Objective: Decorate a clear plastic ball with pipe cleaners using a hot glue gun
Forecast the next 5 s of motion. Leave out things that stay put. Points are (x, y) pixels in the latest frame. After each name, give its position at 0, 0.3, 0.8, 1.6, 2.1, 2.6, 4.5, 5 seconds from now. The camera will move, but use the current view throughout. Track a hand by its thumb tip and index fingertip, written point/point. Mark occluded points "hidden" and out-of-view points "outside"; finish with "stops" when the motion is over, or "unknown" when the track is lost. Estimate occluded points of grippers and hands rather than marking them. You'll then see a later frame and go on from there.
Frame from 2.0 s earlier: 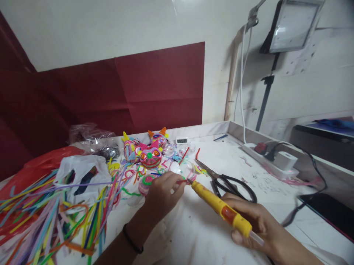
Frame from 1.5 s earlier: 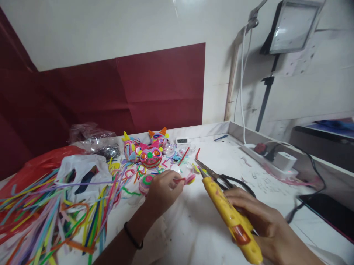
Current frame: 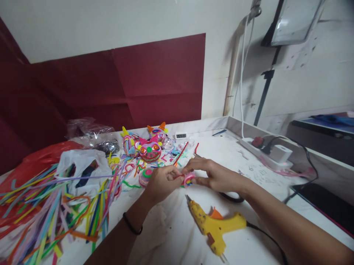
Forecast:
clear plastic ball with blue eyes and red pipe cleaner mouth: (184, 177) (184, 177) (184, 178) (184, 179) (185, 180) (186, 181) (179, 166) (183, 166)
left hand: (182, 179)/(180, 180) (182, 181)/(180, 181) (183, 181)/(181, 181) (183, 181)/(181, 183) (184, 183)/(182, 185) (183, 184)/(184, 186) (168, 163)/(165, 164) (170, 164)/(169, 166)
right hand: (191, 181)/(182, 177) (190, 182)/(183, 180) (190, 181)/(184, 181) (190, 183)/(187, 183) (194, 185)/(188, 182) (189, 181)/(187, 175) (194, 174)/(192, 165) (197, 167)/(191, 159)

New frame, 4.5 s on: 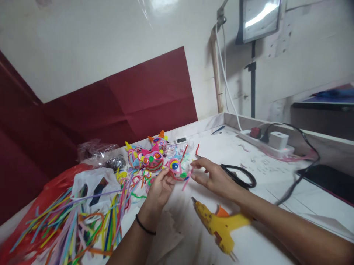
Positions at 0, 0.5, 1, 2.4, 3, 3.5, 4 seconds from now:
clear plastic ball with blue eyes and red pipe cleaner mouth: (179, 170) (183, 169) (188, 171) (193, 177) stops
right hand: (193, 175)/(191, 167) (195, 168)/(190, 162) (196, 166)/(193, 168) (200, 170)/(203, 175) (201, 170)/(205, 176) (201, 170)/(203, 175) (199, 170)/(197, 165)

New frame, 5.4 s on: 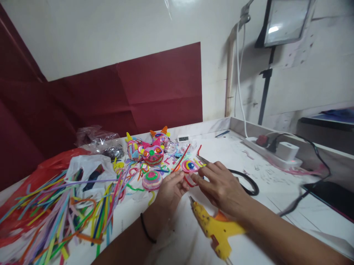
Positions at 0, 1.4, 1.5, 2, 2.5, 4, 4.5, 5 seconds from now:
clear plastic ball with blue eyes and red pipe cleaner mouth: (191, 172) (190, 171) (191, 172) (190, 172) (185, 167) (202, 140) stops
left hand: (186, 172)/(185, 174) (186, 173)/(185, 175) (186, 172)/(184, 177) (185, 174)/(183, 179) (174, 168)/(173, 170) unknown
right hand: (197, 181)/(190, 177) (196, 182)/(190, 179) (196, 183)/(190, 179) (196, 184)/(189, 180) (199, 167)/(194, 159) (210, 150)/(210, 146) stops

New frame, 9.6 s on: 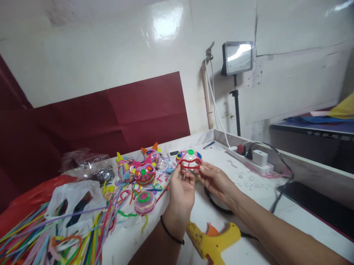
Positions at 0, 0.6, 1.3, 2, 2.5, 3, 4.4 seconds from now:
clear plastic ball with blue eyes and red pipe cleaner mouth: (189, 160) (189, 160) (189, 161) (189, 162) (189, 162) (190, 162) (173, 165)
left hand: (180, 166)/(180, 166) (180, 162)/(180, 164) (183, 162)/(181, 163) (182, 163)/(182, 165) (182, 163)/(182, 166) (181, 165)/(182, 167) (164, 166)/(165, 167)
right hand: (199, 168)/(199, 165) (198, 169)/(199, 164) (199, 168)/(199, 165) (199, 169)/(199, 165) (199, 168)/(199, 164) (199, 168)/(199, 165) (196, 205)/(191, 198)

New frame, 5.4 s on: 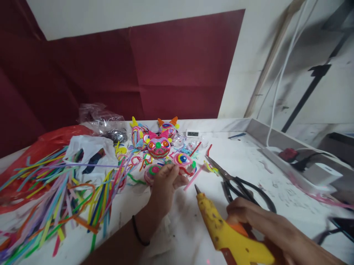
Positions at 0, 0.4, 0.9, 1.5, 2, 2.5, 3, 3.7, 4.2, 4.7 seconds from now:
yellow hot glue gun: (228, 234) (230, 225) (234, 226) (237, 226) (241, 224) (242, 224) (243, 225) (241, 222) stops
clear plastic ball with blue eyes and red pipe cleaner mouth: (183, 163) (190, 166) (194, 168) (197, 171) (200, 173) (200, 173) (201, 174) (195, 172) (203, 177) (204, 178)
left hand: (180, 165)/(179, 171) (187, 171)/(184, 174) (191, 174)/(188, 176) (193, 177)/(192, 179) (195, 178)/(193, 181) (195, 178)/(193, 180) (197, 180)/(194, 182) (191, 174)/(190, 180) (196, 181)/(197, 184) (198, 182)/(198, 185)
right hand: (251, 262)/(230, 222) (243, 248)/(230, 220) (250, 252)/(237, 225) (249, 243)/(239, 224) (245, 236)/(237, 222) (242, 230)/(238, 225) (244, 230)/(239, 225) (243, 226)/(238, 221) (244, 230)/(235, 220) (244, 233)/(235, 221)

